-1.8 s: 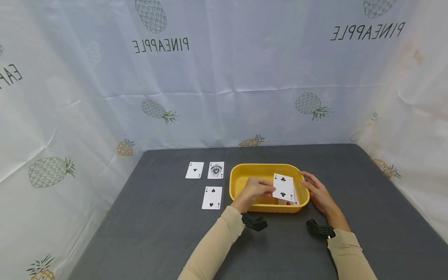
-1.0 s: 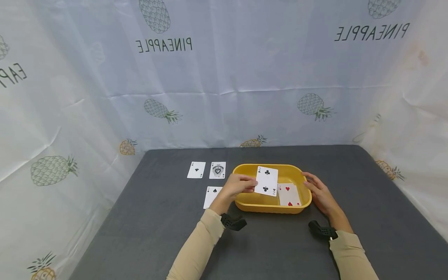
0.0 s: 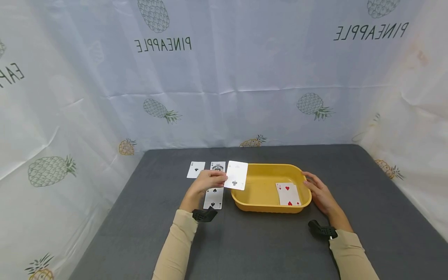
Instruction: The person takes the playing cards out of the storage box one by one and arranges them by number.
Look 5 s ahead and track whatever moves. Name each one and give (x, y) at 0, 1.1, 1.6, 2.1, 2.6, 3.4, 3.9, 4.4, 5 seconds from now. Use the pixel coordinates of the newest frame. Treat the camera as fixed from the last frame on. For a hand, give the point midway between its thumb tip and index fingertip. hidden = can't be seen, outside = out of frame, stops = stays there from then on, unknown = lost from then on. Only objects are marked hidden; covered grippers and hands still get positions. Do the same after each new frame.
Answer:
two of clubs playing card: (236, 176) (200, 185) (192, 191) (190, 193) stops
left hand: (226, 178) (190, 189) (182, 196) (179, 198) (179, 200) (184, 191) (206, 180) (220, 176) (245, 175)

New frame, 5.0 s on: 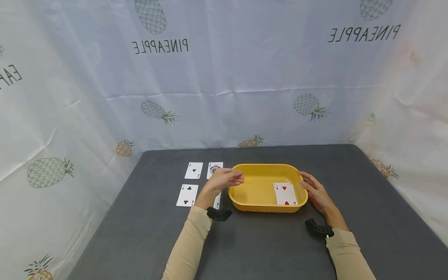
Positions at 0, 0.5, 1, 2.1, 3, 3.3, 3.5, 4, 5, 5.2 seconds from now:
two of hearts playing card: (285, 194) (285, 194) (285, 194) (287, 193) (286, 192) (285, 192) (284, 191) (281, 190) (274, 185) (269, 184)
left hand: (243, 175) (264, 183) (274, 191) (282, 193) (281, 194) (280, 193) (279, 193) (275, 192) (267, 186) (262, 185)

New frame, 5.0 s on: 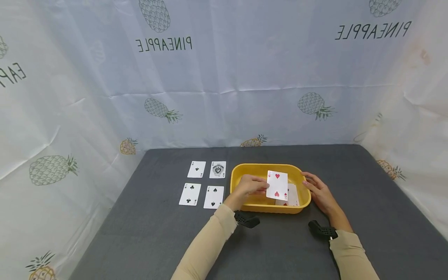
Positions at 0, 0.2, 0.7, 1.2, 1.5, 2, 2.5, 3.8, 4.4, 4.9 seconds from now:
two of hearts playing card: (277, 185) (272, 183) (256, 179) (240, 176) (228, 175) (211, 175) (196, 177) (168, 189) (165, 192) (164, 193)
left hand: (270, 186) (265, 184) (248, 180) (232, 178) (219, 176) (202, 176) (185, 178) (156, 193) (153, 195) (152, 197)

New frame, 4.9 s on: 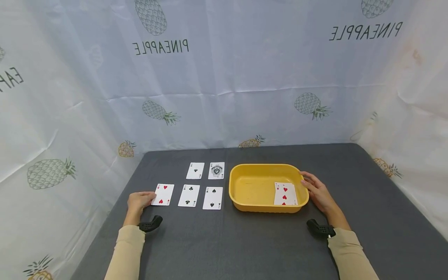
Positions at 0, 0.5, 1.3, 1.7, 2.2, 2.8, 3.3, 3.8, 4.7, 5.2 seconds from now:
left hand: (151, 198) (151, 198) (152, 196) (157, 191) (175, 186) (196, 181) (215, 180) (234, 181) (267, 188) (270, 191)

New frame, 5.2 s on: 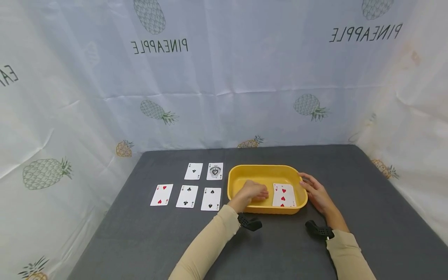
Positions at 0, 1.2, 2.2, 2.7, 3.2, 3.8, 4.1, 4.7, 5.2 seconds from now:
three of hearts playing card: (283, 196) (288, 193) (282, 194) (285, 191) (283, 189) (269, 187) (258, 188) (235, 192) (217, 208)
left hand: (269, 192) (284, 195) (276, 196) (279, 191) (277, 190) (261, 187) (251, 187) (227, 193) (209, 210)

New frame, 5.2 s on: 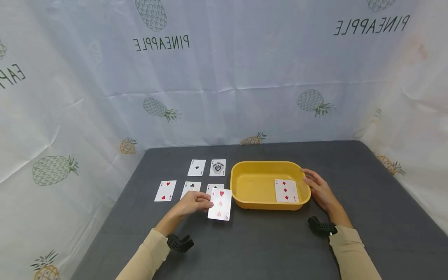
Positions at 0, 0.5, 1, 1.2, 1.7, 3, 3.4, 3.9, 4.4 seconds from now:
three of hearts playing card: (220, 205) (213, 217) (209, 225) (209, 226) (209, 229) stops
left hand: (211, 206) (205, 220) (201, 228) (201, 229) (201, 233) (207, 217) (216, 208) (229, 200) (250, 196)

